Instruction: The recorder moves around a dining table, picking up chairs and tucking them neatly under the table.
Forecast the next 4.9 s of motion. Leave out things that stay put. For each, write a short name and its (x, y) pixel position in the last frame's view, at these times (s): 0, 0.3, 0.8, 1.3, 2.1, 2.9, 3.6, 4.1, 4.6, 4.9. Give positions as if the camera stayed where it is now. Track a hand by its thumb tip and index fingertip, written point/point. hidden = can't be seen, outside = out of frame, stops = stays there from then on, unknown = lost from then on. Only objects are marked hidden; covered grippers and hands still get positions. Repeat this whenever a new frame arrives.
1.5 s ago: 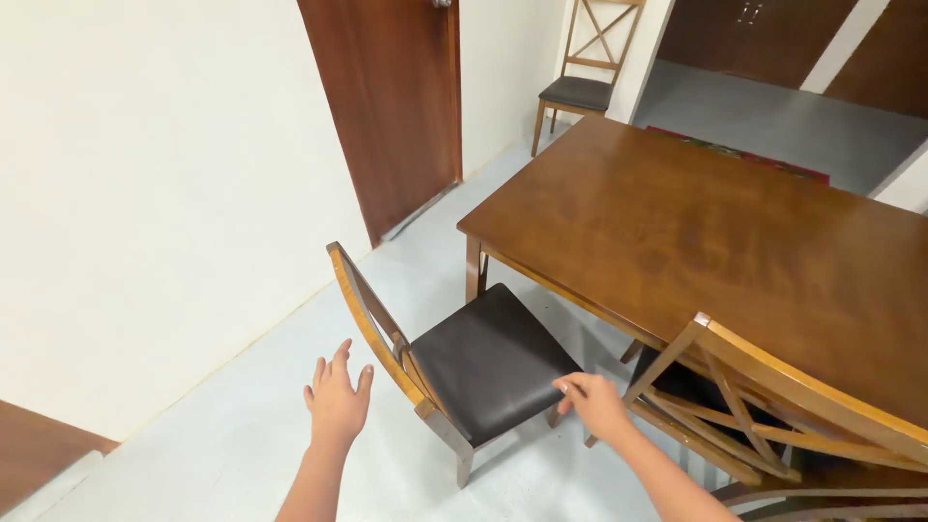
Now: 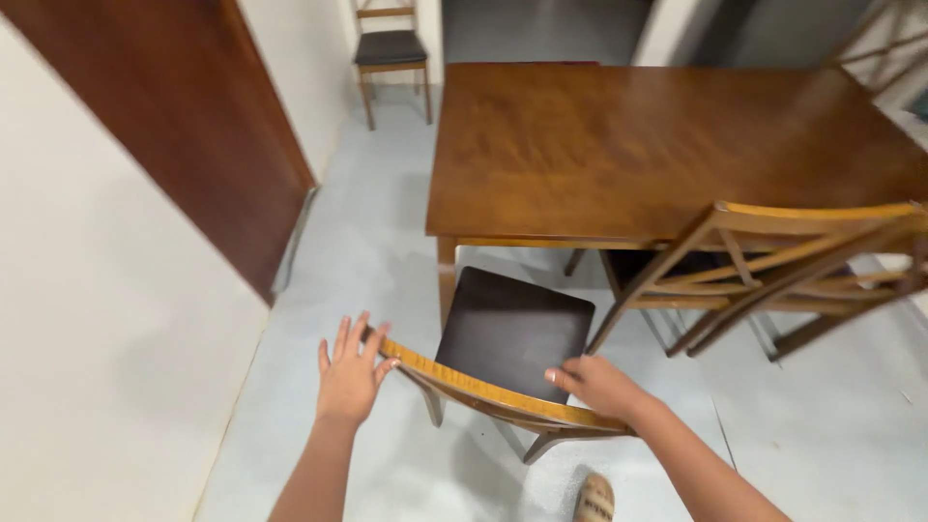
wooden cross-back chair with black seat: (496, 380) (495, 383) (512, 393) (548, 373) (588, 358) (600, 326) (602, 313) (567, 283) (575, 252) (568, 237)
left hand: (395, 366)/(381, 330) (407, 367)/(399, 348) (420, 362)/(408, 344) (474, 363)/(457, 346) (499, 355)/(497, 340) (520, 335)/(520, 317) (516, 308)/(516, 297) (479, 269)/(485, 259) (506, 250)/(517, 232) (491, 229)/(497, 218)
right hand: (549, 375)/(569, 384) (569, 415)/(583, 423) (610, 428)/(620, 411) (663, 386)/(670, 370) (680, 359)/(683, 342) (691, 329)/(701, 315) (682, 308)/(693, 294) (642, 285)/(653, 278) (658, 242)/(666, 227) (646, 232)/(649, 222)

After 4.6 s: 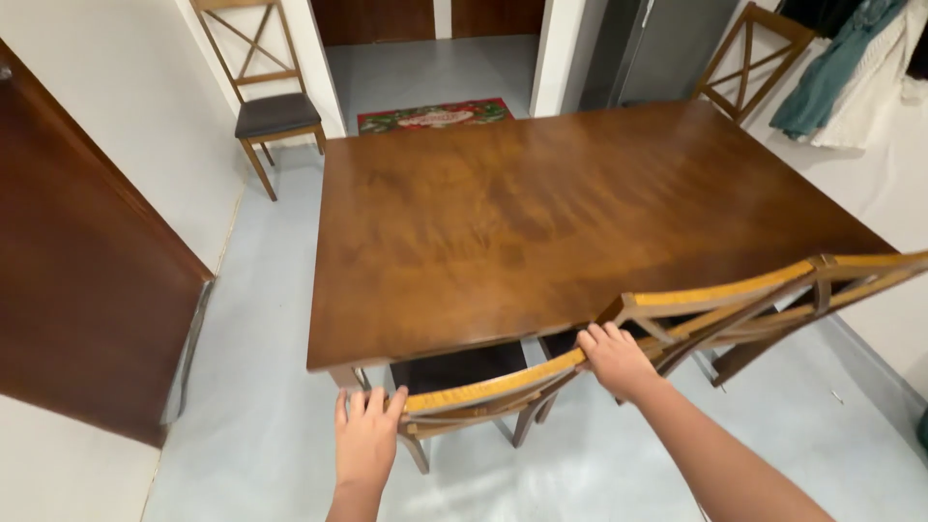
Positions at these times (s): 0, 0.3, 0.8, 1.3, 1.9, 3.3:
wooden cross-back chair with black seat: (478, 400) (469, 375) (467, 355) (465, 349) (468, 351) (543, 343)
wooden cross-back chair with black seat: (682, 326) (682, 326) (682, 326) (682, 326) (682, 326) (665, 337)
left hand: (387, 418)/(400, 387) (366, 385)/(374, 365) (363, 369)/(374, 349) (356, 365)/(369, 342) (396, 376)/(371, 343) (650, 324)/(645, 313)
right hand: (577, 365)/(583, 344) (562, 348)/(563, 334) (554, 322)/(555, 307) (547, 323)/(553, 309) (550, 330)/(547, 298) (789, 293)/(781, 279)

